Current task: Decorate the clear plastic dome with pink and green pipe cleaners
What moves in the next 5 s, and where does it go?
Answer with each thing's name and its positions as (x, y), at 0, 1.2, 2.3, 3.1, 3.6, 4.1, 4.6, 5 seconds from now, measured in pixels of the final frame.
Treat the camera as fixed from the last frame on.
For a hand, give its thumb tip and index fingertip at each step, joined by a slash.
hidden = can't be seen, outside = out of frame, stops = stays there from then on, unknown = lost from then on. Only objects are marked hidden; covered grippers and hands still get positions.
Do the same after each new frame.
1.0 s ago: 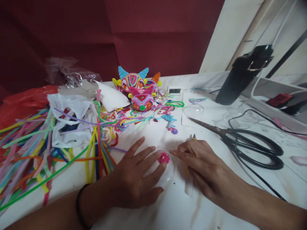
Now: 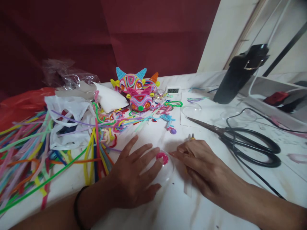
yellow hot glue gun: (193, 139) (193, 139) (193, 139) (193, 139) (203, 165) (203, 165) (244, 162) (240, 167)
clear plastic dome with pink pipe cleaner coil: (162, 167) (159, 165) (162, 169) (167, 170) stops
left hand: (156, 182)/(163, 165) (159, 185)/(155, 139) (172, 188)/(156, 141) (157, 173)/(168, 161) (155, 178)/(169, 165) (155, 178)/(169, 166) (154, 181)/(168, 167) (153, 182)/(168, 167)
right hand: (184, 165)/(168, 159) (196, 152)/(181, 148) (193, 150)/(182, 149) unknown

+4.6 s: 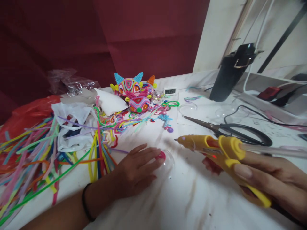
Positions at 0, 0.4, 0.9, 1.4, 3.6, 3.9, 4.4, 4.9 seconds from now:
yellow hot glue gun: (222, 152) (215, 155) (214, 153) hidden (221, 152) (200, 155) (183, 137) (183, 137)
left hand: (152, 176)/(163, 162) (152, 177)/(163, 163) (149, 177)/(163, 161) (148, 177)/(163, 161) (150, 179)/(163, 161) (150, 180)/(163, 163) (153, 181)/(164, 163) (153, 183)/(163, 163)
right hand: (230, 166)/(210, 163) (224, 156)/(205, 173) (222, 150)/(202, 168) unknown

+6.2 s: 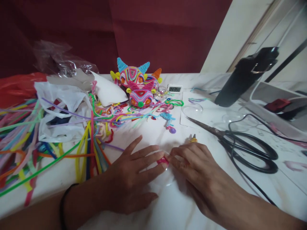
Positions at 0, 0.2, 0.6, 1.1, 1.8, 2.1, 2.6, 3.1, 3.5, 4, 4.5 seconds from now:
left hand: (153, 192)/(165, 169) (151, 189)/(165, 168) (152, 187)/(165, 168) (153, 189)/(165, 168) (153, 190)/(165, 169) (154, 189)/(165, 168) (153, 188)/(166, 167) (153, 185)/(164, 167) (153, 180)/(165, 159) (155, 178)/(164, 150) (160, 179)/(158, 143)
right hand: (181, 173)/(169, 172) (181, 174)/(165, 167) (180, 173)/(165, 166) (183, 179)/(165, 169) (181, 169)/(162, 163) (182, 167)/(163, 160) (188, 166)/(170, 155) (190, 167)/(170, 156) (196, 163)/(183, 158) (203, 175)/(193, 151) (201, 172)/(193, 146)

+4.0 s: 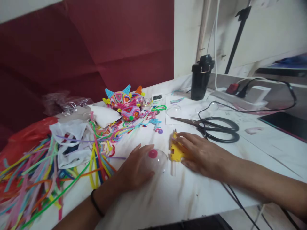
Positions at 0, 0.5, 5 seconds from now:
left hand: (152, 172)/(151, 148) (155, 171)/(146, 144) (152, 177)/(155, 159)

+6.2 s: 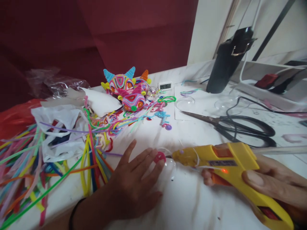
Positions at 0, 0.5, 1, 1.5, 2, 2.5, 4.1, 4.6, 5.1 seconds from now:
yellow hot glue gun: (230, 166) (193, 162) (187, 162) stops
left hand: (158, 189)/(163, 165) (159, 189)/(164, 167) (161, 190)/(163, 166) (153, 182)/(158, 167) (150, 179)/(158, 166) (150, 178)/(158, 167) (141, 155)/(146, 148) unknown
right hand: (237, 172)/(218, 167) (201, 174)/(187, 157) (175, 172)/(159, 161) (175, 171)/(157, 160) (177, 172)/(158, 159) (178, 168)/(157, 158) (189, 147)/(187, 156) (186, 154)/(182, 163) (186, 173)/(184, 180)

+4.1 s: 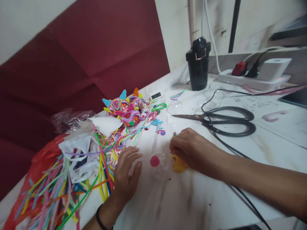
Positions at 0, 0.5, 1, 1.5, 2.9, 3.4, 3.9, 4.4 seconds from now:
right hand: (175, 148)/(175, 156) (171, 155)/(171, 163) (167, 170)/(167, 176) (155, 168)/(163, 176) (143, 135)/(140, 131) (143, 133)/(140, 128) (148, 118)/(146, 115) (145, 122)/(145, 119)

